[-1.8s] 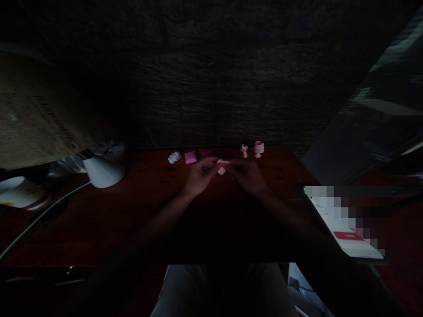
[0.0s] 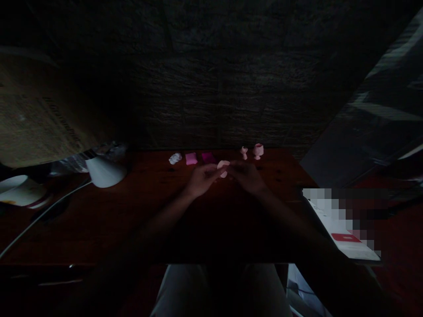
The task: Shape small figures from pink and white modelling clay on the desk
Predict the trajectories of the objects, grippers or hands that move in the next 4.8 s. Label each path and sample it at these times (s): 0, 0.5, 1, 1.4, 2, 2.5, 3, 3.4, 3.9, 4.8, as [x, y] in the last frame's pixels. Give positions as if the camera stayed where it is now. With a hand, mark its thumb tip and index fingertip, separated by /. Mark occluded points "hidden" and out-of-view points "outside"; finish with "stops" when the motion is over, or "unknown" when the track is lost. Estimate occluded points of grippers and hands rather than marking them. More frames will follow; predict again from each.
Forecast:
left hand: [224, 171]/[224, 173] [223, 169]/[223, 174] [223, 168]/[221, 172] [219, 165]/[216, 165] [224, 170]/[223, 163] [220, 165]/[220, 166] [223, 171]/[222, 167] [221, 169]/[220, 165] [224, 170]/[224, 171] [226, 174]/[225, 172]

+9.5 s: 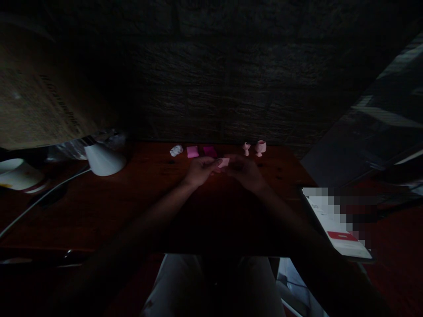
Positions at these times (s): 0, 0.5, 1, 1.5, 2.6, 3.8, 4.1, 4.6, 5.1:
right hand: [223, 169]/[223, 157] [222, 170]/[221, 158] [225, 162]/[224, 161] [225, 161]/[223, 162] [227, 158]/[227, 159] [223, 165]/[222, 166] [222, 166]/[221, 167] [223, 164]/[221, 163] [223, 163]/[223, 165]

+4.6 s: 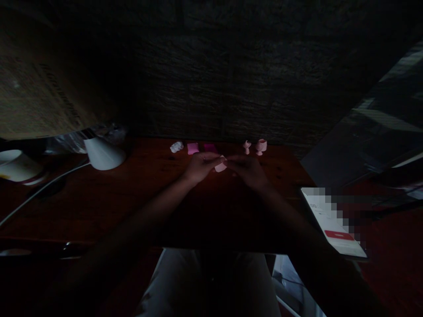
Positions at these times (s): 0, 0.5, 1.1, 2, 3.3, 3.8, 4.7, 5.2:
flat pale pink clay piece: [221, 165] [220, 163] [221, 164] [221, 164] [224, 164] [224, 165] [219, 159] [213, 151]
pointed pink clay figure: [247, 146] [247, 146] [247, 146] [247, 146] [247, 146] [247, 146] [244, 145] [229, 139]
left hand: [225, 159]/[224, 159] [224, 157]/[223, 155] [224, 156]/[223, 157] [226, 163]/[223, 156] [228, 164]/[227, 162] [223, 162]/[223, 160] [218, 156]/[216, 155] [212, 149]/[211, 149]
right hand: [223, 162]/[221, 161] [224, 160]/[223, 163] [224, 159]/[223, 161] [224, 159]/[221, 160] [225, 160]/[223, 162] [225, 161]/[224, 159] [244, 145]/[245, 151] [226, 149]/[226, 153]

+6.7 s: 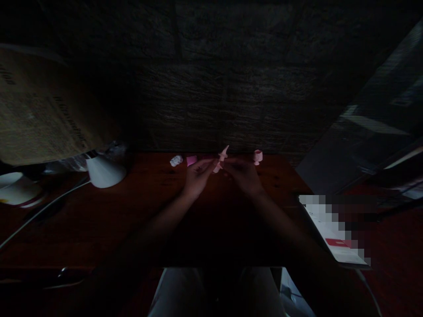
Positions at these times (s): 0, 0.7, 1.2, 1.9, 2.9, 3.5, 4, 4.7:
pointed pink clay figure: [223, 156] [220, 155] [220, 154] [221, 154] [217, 155] [216, 153] [214, 153] [210, 154]
left hand: [219, 162]/[218, 160] [217, 159]/[216, 161] [217, 161]/[217, 161] [217, 161]/[217, 160] [215, 160]/[215, 158] [216, 159]/[215, 156] [213, 158]/[211, 158] [212, 158]/[211, 156]
right hand: [220, 162]/[219, 162] [220, 163]/[218, 161] [222, 161]/[220, 160] [221, 163]/[221, 161] [218, 165]/[218, 163] [219, 164]/[218, 161] [217, 168]/[215, 163] [211, 171]/[215, 160]

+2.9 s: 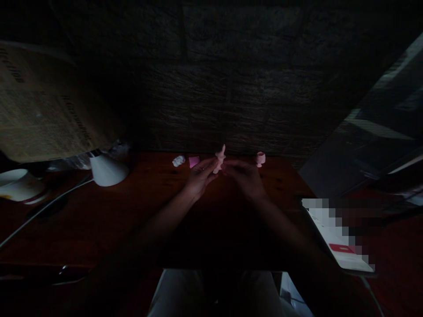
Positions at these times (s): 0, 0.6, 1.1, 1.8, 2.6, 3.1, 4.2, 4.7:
right hand: [222, 166]/[221, 164] [223, 165]/[221, 162] [220, 168]/[219, 164] [215, 171]/[218, 161] [215, 172]/[218, 161] [218, 169]/[221, 160] [224, 162]/[221, 162] [224, 162]/[221, 163]

